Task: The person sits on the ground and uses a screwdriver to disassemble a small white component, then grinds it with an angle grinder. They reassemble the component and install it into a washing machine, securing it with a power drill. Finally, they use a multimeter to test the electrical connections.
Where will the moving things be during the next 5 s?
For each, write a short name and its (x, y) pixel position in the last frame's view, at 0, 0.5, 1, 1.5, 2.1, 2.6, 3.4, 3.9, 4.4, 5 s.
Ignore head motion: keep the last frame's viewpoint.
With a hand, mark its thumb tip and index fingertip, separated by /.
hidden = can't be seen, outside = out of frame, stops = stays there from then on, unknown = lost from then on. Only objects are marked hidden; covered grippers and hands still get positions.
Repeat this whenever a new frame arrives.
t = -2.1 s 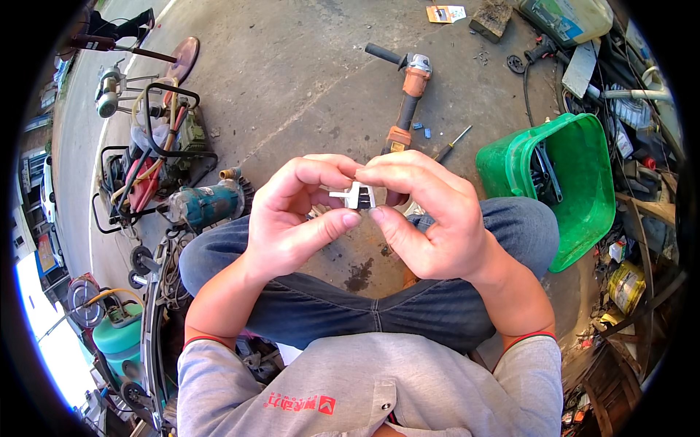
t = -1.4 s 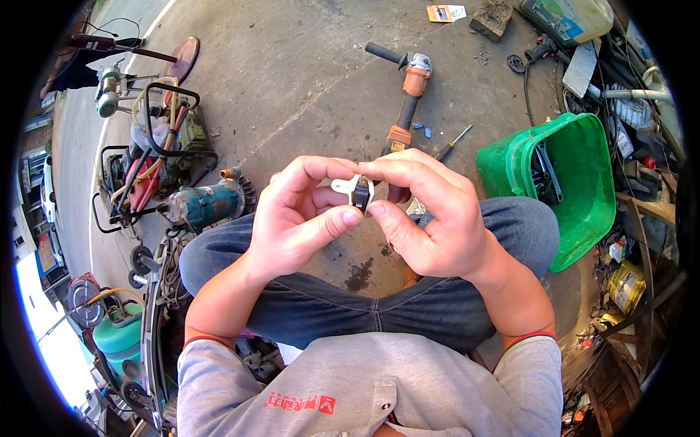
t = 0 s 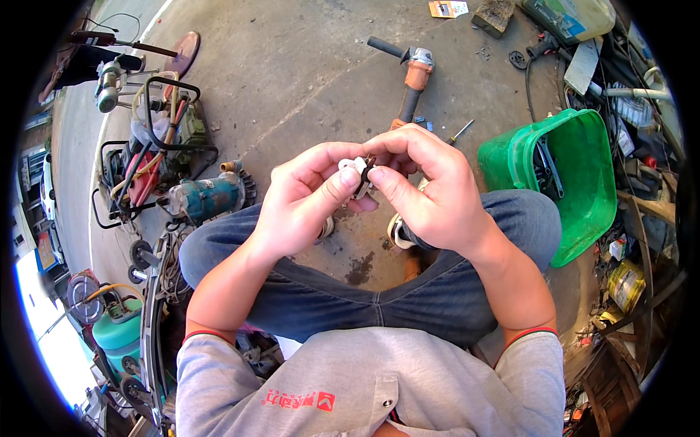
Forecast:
white plastic switch housing: (353, 170) (358, 143) (386, 140) (299, 171) (190, 38) (206, 117) (248, 95) (275, 117) (285, 107) (288, 107)
small black microswitch: (364, 178) (361, 153) (386, 153) hidden hidden (221, 145) (257, 115) (281, 137) (290, 127) (301, 125)
screwdriver with black and yellow handle: (454, 139) (454, 139) (454, 139) (454, 139) (442, 142) (473, 146) (645, 70) (403, 189) (411, 139) (435, 139)
left hand: (351, 174)/(366, 156) (352, 136)/(370, 125) (365, 141)/(383, 121) (296, 200)/(310, 154) (161, 66)/(204, 18) (179, 154)/(244, 80) (218, 96)/(253, 76) (243, 102)/(280, 92) (257, 96)/(298, 87) (268, 109)/(304, 82)
right hand: (381, 172)/(373, 154) (370, 148)/(374, 137) (406, 130)/(403, 119) (536, 132)/(530, 121) (426, 144)/(437, 153) (469, 143)/(462, 152) (584, 8)/outside (336, 172)/(357, 149) (340, 128)/(343, 106) (348, 126)/(362, 115)

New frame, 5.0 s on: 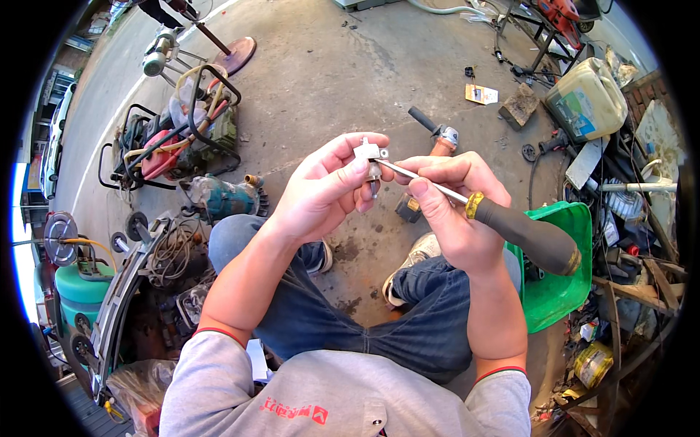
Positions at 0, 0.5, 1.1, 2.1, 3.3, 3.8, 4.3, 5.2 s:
white plastic switch housing: (367, 153) (372, 175) (379, 201) (395, 195) (410, 175) (389, 166) (385, 172) (457, 224)
small black microswitch: (373, 170) (375, 194) (378, 219) (391, 217) (406, 194) (391, 184) (376, 173) (356, 167)
screwdriver with black and yellow handle: (474, 205) (487, 217) (491, 226) (482, 238) (481, 221) (488, 154) (450, 158) (470, 219)
left hand: (356, 149)/(382, 138) (367, 186)/(388, 159) (372, 213)/(400, 189) (383, 208)/(408, 193) (400, 185)/(420, 172) (381, 176)/(381, 152) (375, 188)/(378, 160) (357, 178)/(349, 167)
right hand: (417, 183)/(428, 178) (418, 206)/(428, 196) (410, 221)/(421, 211) (408, 215)/(423, 212) (422, 190)/(431, 191) (453, 167)/(439, 144) (398, 177)/(396, 165) (459, 218)/(458, 222)

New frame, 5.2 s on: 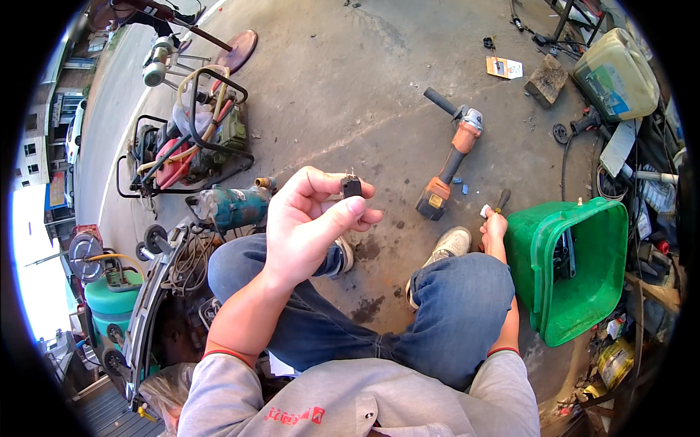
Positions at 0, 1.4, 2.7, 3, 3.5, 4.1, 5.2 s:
white plastic switch housing: (486, 211) (472, 186) hidden (481, 220) stops
small black microswitch: (351, 188) (360, 220) (261, 182) (309, 217) (329, 225) (338, 240) hidden
orange cordless angle grinder: (457, 154) (457, 154) (524, 214) (475, 301) (467, 302) (454, 306) (455, 304)
left hand: (353, 201)/(342, 189) (363, 226)/(350, 212) (264, 194)/(258, 180) (308, 228)/(304, 209) (312, 234)/(322, 219) (324, 250)/(324, 240) unknown
right hand: (487, 207)/(486, 210) (467, 176)/(474, 175) (505, 299)/(514, 272) (464, 337)/(480, 310) (472, 330)/(478, 306) stops

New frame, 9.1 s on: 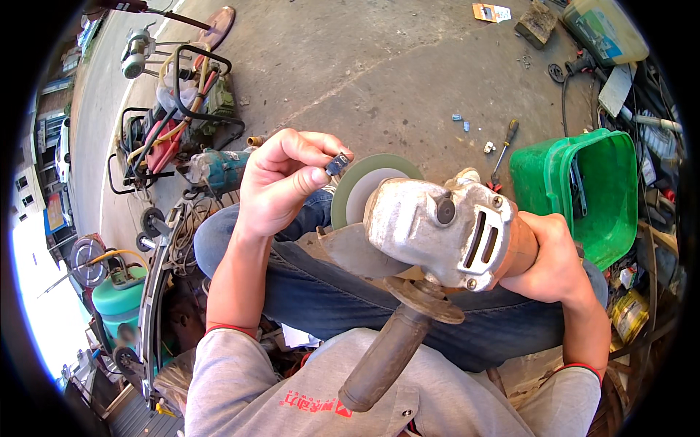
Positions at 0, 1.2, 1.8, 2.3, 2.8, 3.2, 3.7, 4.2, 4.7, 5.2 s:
small black microswitch: (337, 165) (340, 169) (337, 164) (338, 167) (339, 169) (312, 143) (310, 137) (311, 134) (315, 137) (319, 145)
orange cordless angle grinder: (476, 240) (468, 241) (469, 240) (468, 240) (469, 240) (488, 224) (505, 212) (500, 213) (507, 207) (507, 207)
right hand: (501, 266)/(502, 239) (499, 268)/(504, 242) (500, 267)/(504, 240) (498, 267)/(504, 242) (499, 267)/(504, 241) (506, 261)/(507, 232) (508, 255)/(513, 228) stops

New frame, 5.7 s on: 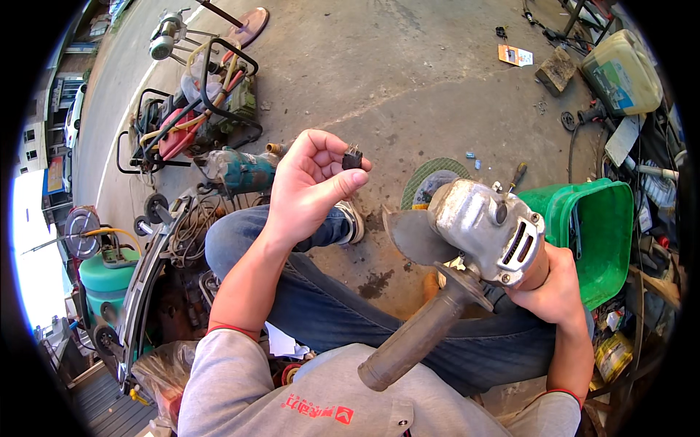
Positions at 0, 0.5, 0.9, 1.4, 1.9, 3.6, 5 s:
small black microswitch: (352, 161) (367, 168) (371, 169) (374, 178) (378, 178) hidden (378, 183)
orange cordless angle grinder: (510, 245) (495, 255) (485, 261) (483, 262) stops
left hand: (355, 167)/(347, 148) (363, 176)/(372, 151) (367, 181)/(381, 154) (368, 187)/(384, 167) (368, 186)/(387, 168) unknown

